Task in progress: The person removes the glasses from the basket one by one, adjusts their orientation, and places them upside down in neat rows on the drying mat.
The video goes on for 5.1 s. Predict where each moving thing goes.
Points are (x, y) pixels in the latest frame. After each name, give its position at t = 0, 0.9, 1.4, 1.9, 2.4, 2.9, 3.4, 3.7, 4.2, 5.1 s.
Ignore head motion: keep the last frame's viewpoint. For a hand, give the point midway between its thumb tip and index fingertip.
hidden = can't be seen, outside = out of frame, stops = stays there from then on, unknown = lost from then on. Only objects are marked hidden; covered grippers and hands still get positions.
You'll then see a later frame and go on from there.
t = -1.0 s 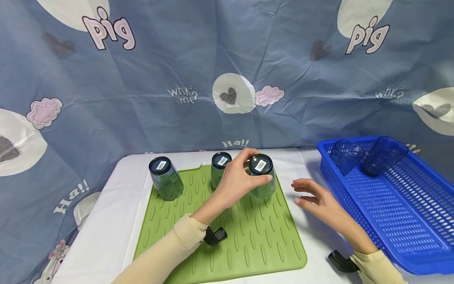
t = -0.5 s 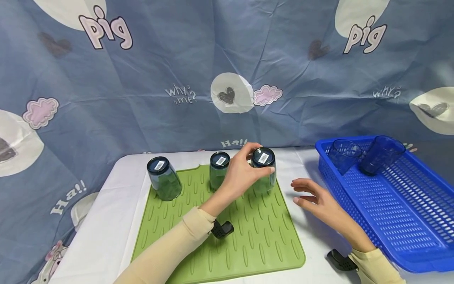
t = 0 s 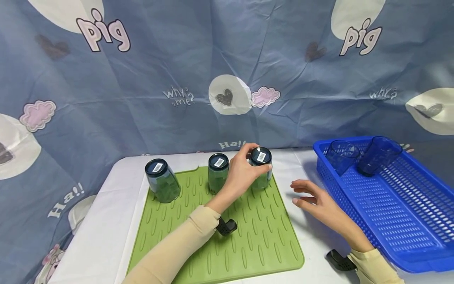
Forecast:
left hand: (261, 156) (262, 156) (262, 156) (259, 152) (253, 155) (238, 169) (215, 195) (206, 211) (200, 229) (200, 235)
right hand: (288, 191) (290, 190) (290, 190) (288, 190) (289, 190) (290, 188) (288, 188) (286, 190) (283, 193) (310, 195)

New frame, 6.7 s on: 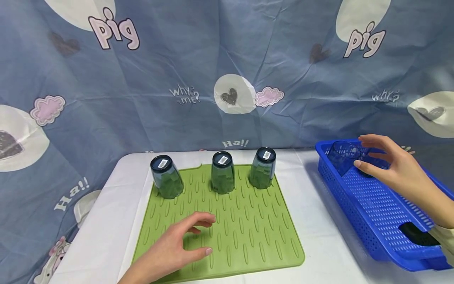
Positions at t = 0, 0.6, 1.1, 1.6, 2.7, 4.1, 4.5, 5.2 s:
blue-tinted drinking glass: (344, 157) (344, 157) (344, 157) (344, 157) (343, 157) (368, 144) (372, 141) (352, 152)
left hand: (210, 235) (209, 235) (210, 234) (211, 234) (207, 230) (206, 226) (206, 226) unknown
right hand: (352, 152) (349, 146) (342, 147) (340, 150) (340, 153) (374, 137) (380, 135) (367, 150)

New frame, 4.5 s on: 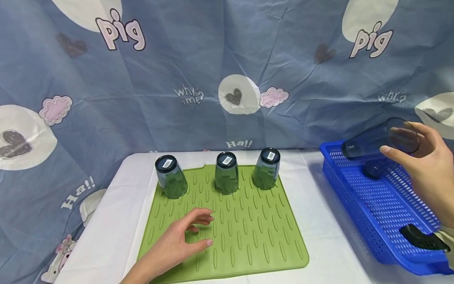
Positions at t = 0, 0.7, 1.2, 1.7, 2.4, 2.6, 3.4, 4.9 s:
blue-tinted drinking glass: (379, 142) (359, 153) (342, 163) (320, 174) (299, 180) (296, 181) (279, 193) (248, 225)
right hand: (387, 137) (374, 152) (355, 164) (334, 173) (311, 179) (308, 180) (293, 190) (262, 216)

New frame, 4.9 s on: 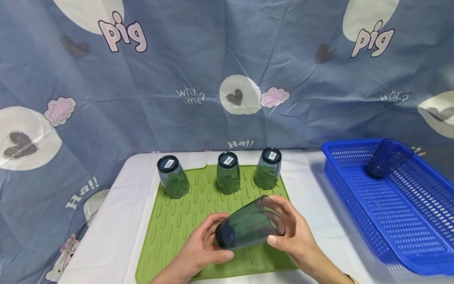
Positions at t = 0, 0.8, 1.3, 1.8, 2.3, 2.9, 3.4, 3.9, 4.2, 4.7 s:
blue-tinted drinking glass: (250, 225) (244, 223) (239, 220) (230, 213) (226, 210) (218, 208) (211, 206) (204, 202) (202, 201) (198, 206)
left hand: (226, 230) (221, 227) (216, 223) (207, 218) (204, 214) (196, 210) (191, 205) (185, 199) (180, 197) (177, 197)
right hand: (263, 216) (262, 215) (261, 214) (266, 211) (267, 208) (267, 207) (268, 207) (271, 204) (272, 203) (274, 201)

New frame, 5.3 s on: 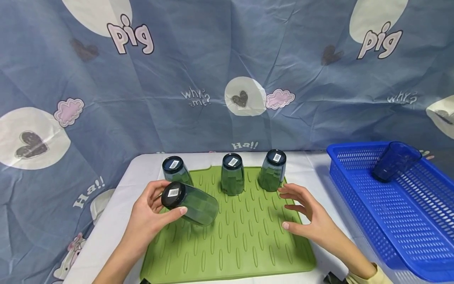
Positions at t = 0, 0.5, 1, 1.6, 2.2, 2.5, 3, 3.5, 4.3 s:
blue-tinted drinking glass: (191, 204) (180, 202) (174, 202) stops
left hand: (174, 195) (167, 190) (166, 190) (167, 193) (165, 191) (164, 190) (164, 190) (157, 185) (167, 196)

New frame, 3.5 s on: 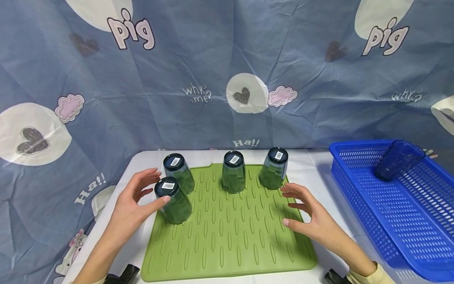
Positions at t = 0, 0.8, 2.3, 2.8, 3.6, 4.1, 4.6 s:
left hand: (158, 182) (168, 193) (217, 227) stops
right hand: (279, 202) (282, 200) (301, 201) (319, 207) (349, 179) (361, 160) (374, 149)

